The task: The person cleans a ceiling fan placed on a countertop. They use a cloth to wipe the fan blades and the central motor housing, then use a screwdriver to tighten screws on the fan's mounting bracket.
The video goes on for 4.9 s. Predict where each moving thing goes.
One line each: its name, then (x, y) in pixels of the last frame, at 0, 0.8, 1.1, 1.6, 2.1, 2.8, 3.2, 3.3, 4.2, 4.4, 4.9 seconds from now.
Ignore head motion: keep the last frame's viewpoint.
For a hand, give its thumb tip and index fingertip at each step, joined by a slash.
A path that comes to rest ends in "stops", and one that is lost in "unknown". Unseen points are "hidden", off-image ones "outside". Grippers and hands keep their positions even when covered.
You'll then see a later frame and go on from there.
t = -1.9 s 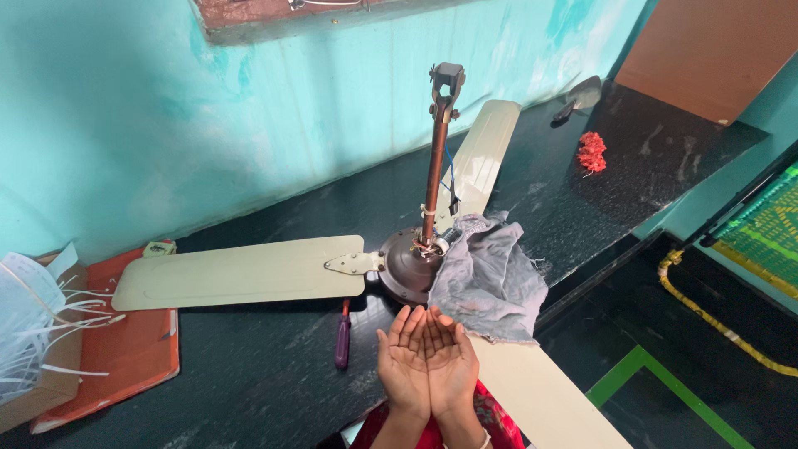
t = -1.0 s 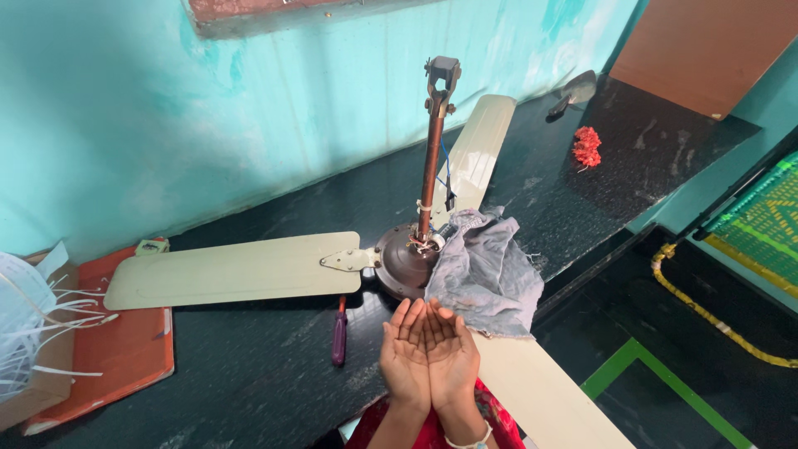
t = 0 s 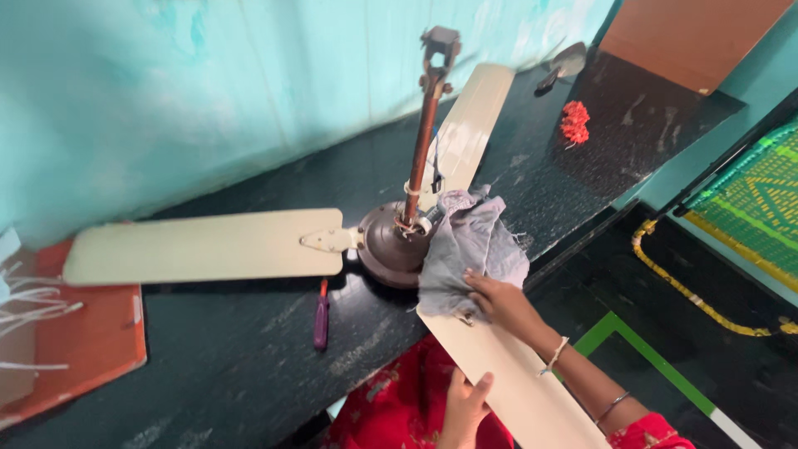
grey cloth: (471, 252) (457, 253) (472, 240) (430, 246) (434, 254) (425, 260) (426, 254) (430, 258) (445, 253) (450, 252) (525, 211)
left hand: (486, 380)/(469, 357) (481, 392)/(466, 356) (485, 390)/(473, 355) (497, 397)/(492, 370) (490, 397)/(486, 367) (497, 404)/(492, 371) (494, 402)/(488, 367) (492, 401)/(485, 365) (484, 402)/(479, 366) (484, 401)/(481, 367) (357, 335)/(344, 325)
right hand: (469, 295)/(463, 276) (412, 264)/(421, 236) (417, 244)/(417, 233) (374, 286)/(375, 250) (343, 221)/(383, 199) (382, 295)/(374, 269) (345, 273)/(362, 233) (337, 244)/(363, 213) (441, 272)/(440, 247) (466, 260)/(456, 244) (489, 235)/(494, 212)

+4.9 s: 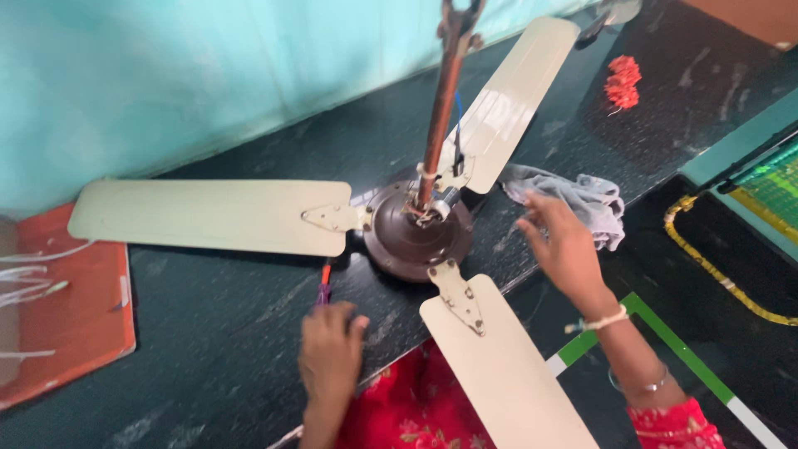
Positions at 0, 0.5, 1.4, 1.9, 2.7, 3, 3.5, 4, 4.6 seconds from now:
purple-handled screwdriver: (324, 287) (390, 322) (470, 260) (456, 252) (437, 254) (428, 253) (426, 254) (428, 245) (446, 250)
left hand: (361, 325)/(348, 312) (394, 350)/(382, 345) (471, 349)/(480, 340) (471, 346)/(480, 338) (473, 349)/(479, 338) (471, 346)/(477, 336) (472, 345)/(477, 334) (477, 350)/(478, 337) (482, 343)/(482, 328)
right hand: (521, 225)/(530, 198) (404, 360)/(399, 336) (489, 274)/(480, 254) (491, 256)/(475, 241) (467, 236)/(472, 235) (467, 229)/(470, 232) (463, 233)/(459, 231) (462, 238)/(472, 240) (472, 247)/(473, 224)

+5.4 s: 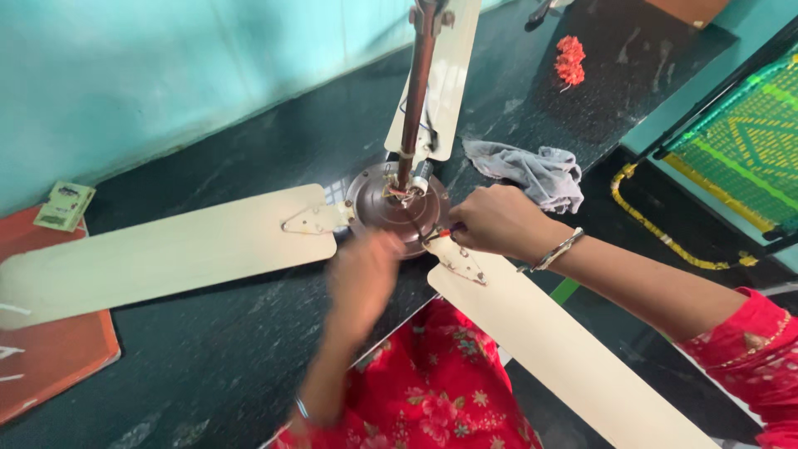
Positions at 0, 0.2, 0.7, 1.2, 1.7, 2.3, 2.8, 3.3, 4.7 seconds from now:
purple-handled screwdriver: (449, 231) (457, 234) (440, 255) (459, 258) (463, 254) (448, 244) (436, 234) (429, 240) (420, 245)
left hand: (388, 252)/(388, 255) (338, 201)/(312, 175) (329, 194)/(313, 179) (328, 197)/(310, 192) (323, 195)/(311, 199) (352, 207)/(350, 181) (407, 235)/(378, 187) (414, 209)/(389, 171) (413, 188)/(390, 174)
right hand: (463, 234)/(457, 231) (468, 237)/(462, 230) (447, 263)/(456, 260) (459, 271)/(461, 257) (465, 264)/(465, 250) (457, 252)/(460, 249) (443, 230)/(460, 222) (435, 246)/(452, 242) (449, 242)/(445, 229)

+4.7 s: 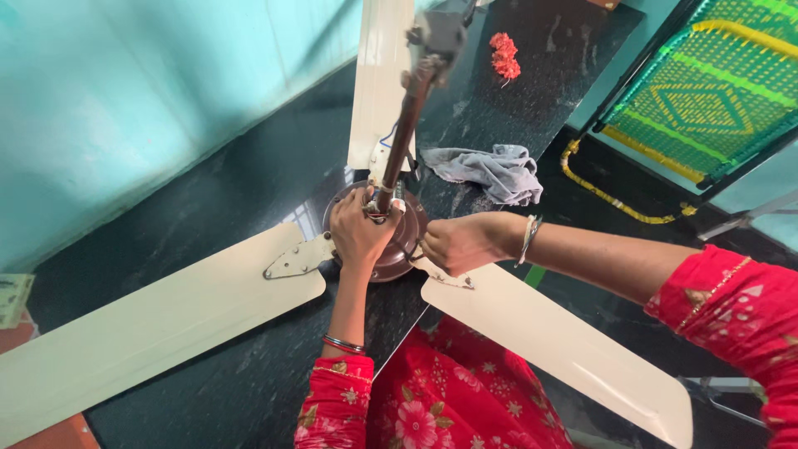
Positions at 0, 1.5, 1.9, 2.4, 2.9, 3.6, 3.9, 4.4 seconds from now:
purple-handled screwdriver: (421, 253) (435, 237) (444, 247) (449, 223) (459, 230) (453, 230) (451, 232) (434, 238)
left hand: (398, 199)/(371, 189) (426, 252)/(424, 244) (419, 252)/(418, 244) (425, 253)/(424, 249) (404, 236)/(414, 227) stops
right hand: (448, 244)/(442, 233) (435, 219)/(442, 208) (433, 249)/(431, 243) (463, 204)/(457, 201) (464, 225)/(464, 217) (459, 236)/(455, 226) (458, 232)/(454, 223) (440, 229)/(432, 220)

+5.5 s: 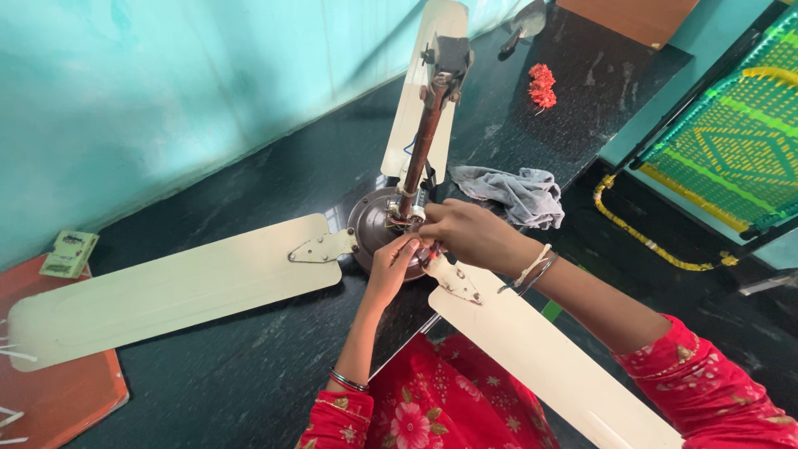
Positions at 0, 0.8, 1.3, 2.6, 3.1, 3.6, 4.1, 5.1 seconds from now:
right hand: (441, 246)/(431, 244) (453, 239)/(439, 229) (458, 226)/(460, 219) (442, 236)/(458, 227) (446, 245)/(440, 233) (425, 243)/(450, 234) (441, 249)/(428, 245) (441, 237)/(458, 234)

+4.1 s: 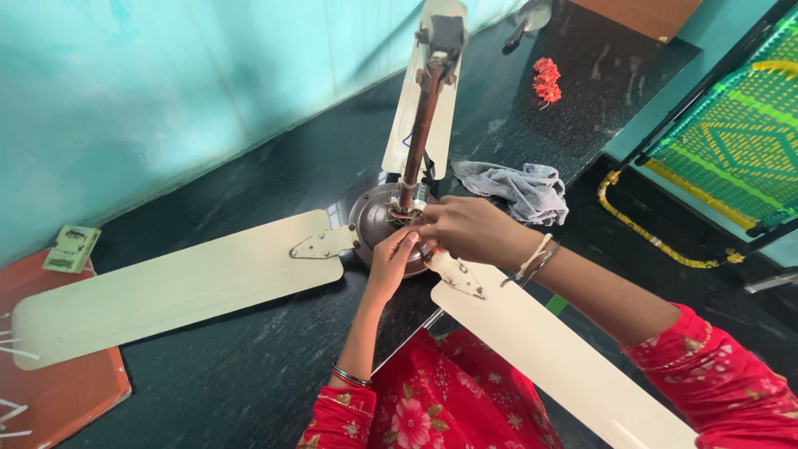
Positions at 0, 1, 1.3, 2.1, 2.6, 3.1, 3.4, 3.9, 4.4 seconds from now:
purple-handled screwdriver: (434, 248) (442, 244) (439, 238) (432, 246) (441, 238) (445, 237) (449, 242) (459, 229) (562, 245)
left hand: (414, 235)/(425, 230) (413, 233)/(426, 228) (412, 233)/(425, 227) (410, 233)/(422, 227) (409, 232)/(423, 226) (410, 231)/(424, 227) (412, 229)/(426, 225) (412, 233)/(423, 226) (387, 357)/(379, 328)
right hand: (443, 245)/(430, 241) (443, 232)/(460, 229) (437, 234)/(437, 223) (432, 241)/(435, 213) (447, 234)/(432, 218) (454, 236)/(439, 226) (456, 228)/(468, 222) (467, 238)/(465, 220) (574, 260)/(579, 240)

